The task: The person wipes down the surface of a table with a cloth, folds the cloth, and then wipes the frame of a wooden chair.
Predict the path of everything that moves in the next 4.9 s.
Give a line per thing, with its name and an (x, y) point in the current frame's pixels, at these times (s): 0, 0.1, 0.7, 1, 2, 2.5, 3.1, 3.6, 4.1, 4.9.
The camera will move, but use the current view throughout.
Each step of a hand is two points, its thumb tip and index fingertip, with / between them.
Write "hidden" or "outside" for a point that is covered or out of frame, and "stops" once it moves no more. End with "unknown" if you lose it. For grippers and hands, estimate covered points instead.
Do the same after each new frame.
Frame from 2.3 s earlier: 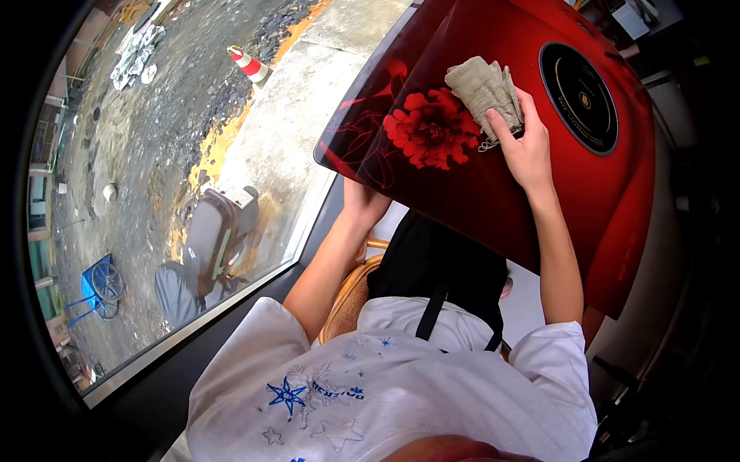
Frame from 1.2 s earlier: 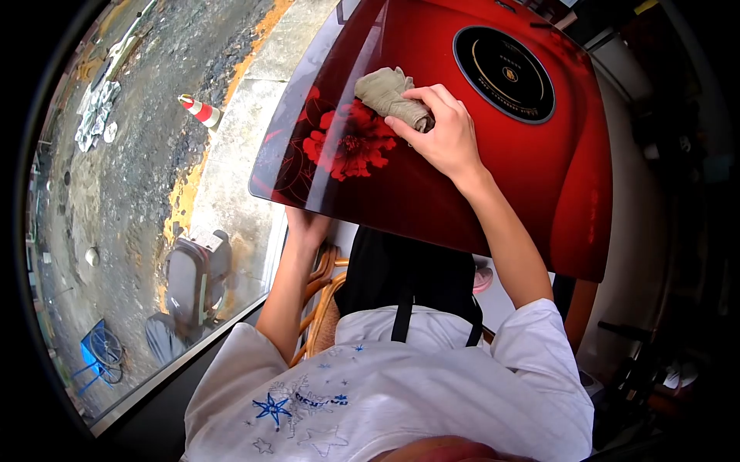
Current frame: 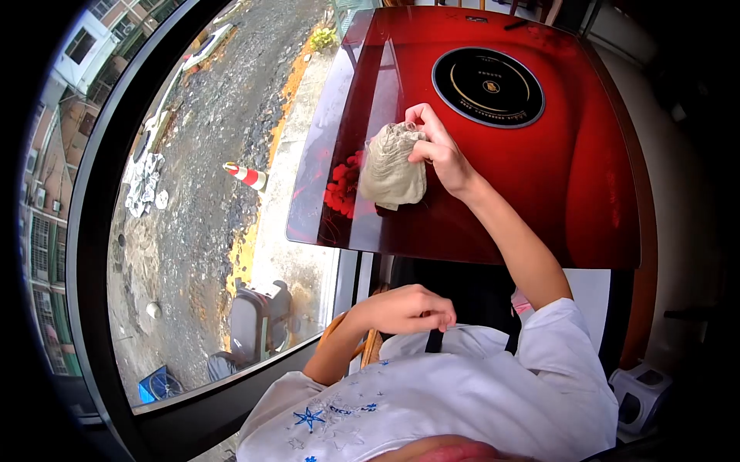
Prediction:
beige cloth: (393, 165) (396, 158) (477, 109) (472, 128) (458, 108) (458, 113) (460, 117) (472, 124) (464, 119) (478, 128)
left hand: (443, 323)/(447, 327) (427, 276)/(426, 245) (482, 116)/(476, 101) (474, 140)/(472, 121) (459, 105)/(461, 97) (471, 120)/(461, 103) (460, 115)/(460, 96) (459, 126)/(457, 100) (456, 110)/(464, 94) (454, 110)/(478, 104)
right hand: (412, 150)/(410, 127) (424, 146)/(421, 120) (547, 95)/(535, 90) (554, 91)/(537, 87) (491, 137)/(478, 139) (476, 149)/(469, 150) (486, 137)/(479, 141) (509, 120)/(506, 119) (498, 131)/(485, 130) (483, 141)/(484, 107)

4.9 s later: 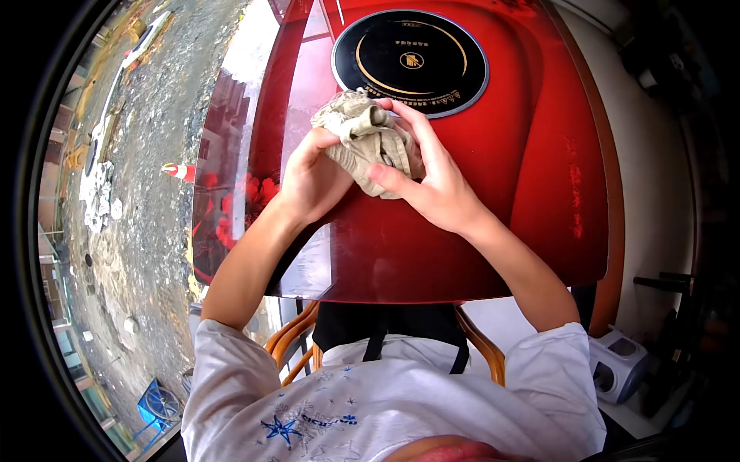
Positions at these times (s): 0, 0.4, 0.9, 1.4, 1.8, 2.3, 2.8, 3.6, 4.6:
beige cloth: (370, 141) (508, 74) (345, 252) (399, 145) (402, 142) (359, 247) (421, 122) (438, 152) (437, 154)
left hand: (328, 123)/(374, 100) (289, 94)/(321, 84) (306, 100)/(306, 87) (307, 105)/(304, 84) (317, 110)/(310, 99) (323, 113)/(312, 100) (325, 117)/(311, 104) stops
right hand: (371, 168)/(383, 104) (503, 78)/(515, 63) (362, 263)/(343, 248) (409, 159)/(398, 130) (418, 153)/(403, 123) (376, 250)/(351, 227) (414, 144)/(408, 117) (407, 186)/(408, 182) (404, 183)/(405, 180)

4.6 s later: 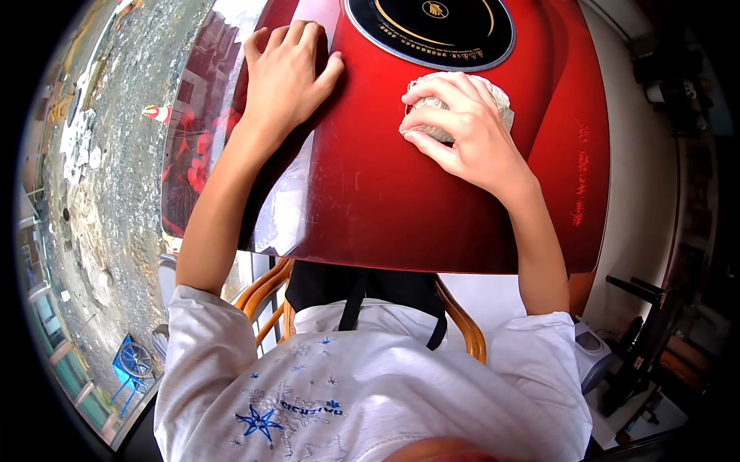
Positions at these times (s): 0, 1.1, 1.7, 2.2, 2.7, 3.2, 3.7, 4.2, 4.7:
beige cloth: (458, 107) (459, 107) (440, 93) (498, 72) (372, 166) (422, 95) (332, 217) (469, 90) (369, 211)
right hand: (415, 133)/(416, 130) (411, 133)/(417, 130) (429, 110)/(445, 76) (485, 64)/(513, 51) (390, 186)/(368, 148) (416, 104)/(428, 68) (358, 227)/(329, 217) (459, 84)/(461, 52) (398, 217)/(367, 208)

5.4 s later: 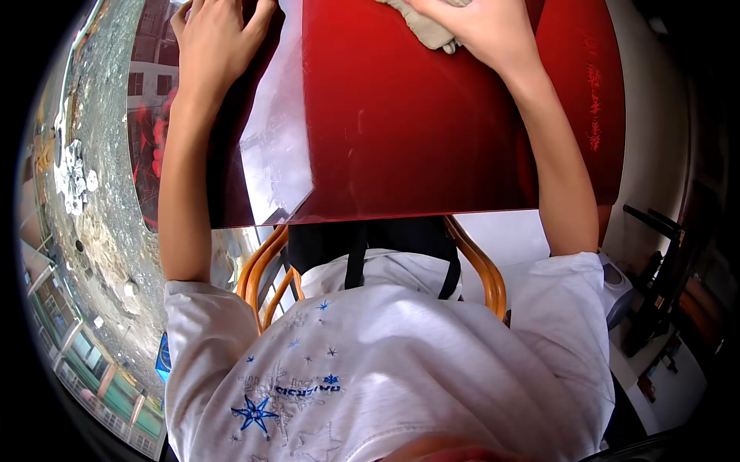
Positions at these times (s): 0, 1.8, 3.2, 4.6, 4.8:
beige cloth: (430, 18) hidden outside outside (330, 44)
left hand: outside (392, 179)/(425, 155) outside/(197, 26) outside/(216, 28) outside/(217, 28)
right hand: outside outside outside (393, 11)/outside (349, 68)/(337, 28)

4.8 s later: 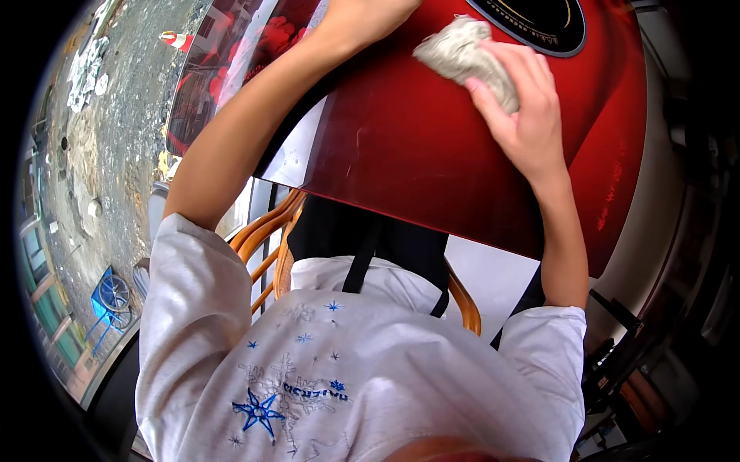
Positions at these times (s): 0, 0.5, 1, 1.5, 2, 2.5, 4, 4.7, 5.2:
beige cloth: (467, 59) (510, 56) (406, 126) (409, 169) (483, 107) (384, 259) (509, 30) (599, 65) (434, 157)
left hand: outside outside outside outside outside outside (477, 26)/outside outside outside
right hand: (472, 86)/(481, 51) (504, 68)/(517, 42) (426, 152)/(416, 116) (437, 180)/(422, 144) (482, 120)/(493, 91) (414, 281)/(406, 272) (549, 68)/(522, 29) (600, 65)/(607, 53) (446, 167)/(445, 107)

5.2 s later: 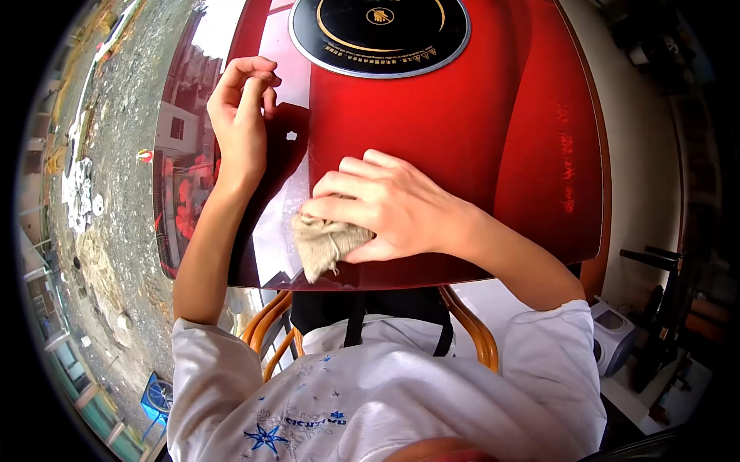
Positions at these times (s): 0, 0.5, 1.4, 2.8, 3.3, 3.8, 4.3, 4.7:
beige cloth: (327, 239) (368, 138) (338, 199) (451, 56) (530, 48) (499, 67) (451, 173) (272, 323)
left hand: (264, 73)/(275, 69) (269, 74)/(281, 70) (275, 73)/(282, 77) (281, 82)/(291, 81) (280, 85)/(292, 85) (279, 86)/(288, 85) (291, 82)/(295, 82) (284, 77)/(289, 77)
right hand: (347, 239)/(315, 199) (369, 158)/(360, 116) (351, 206)/(324, 167) (431, 76)/(455, 46) (528, 55)/(539, 30) (514, 77)/(499, 45) (453, 183)/(458, 147) (298, 340)/(286, 317)

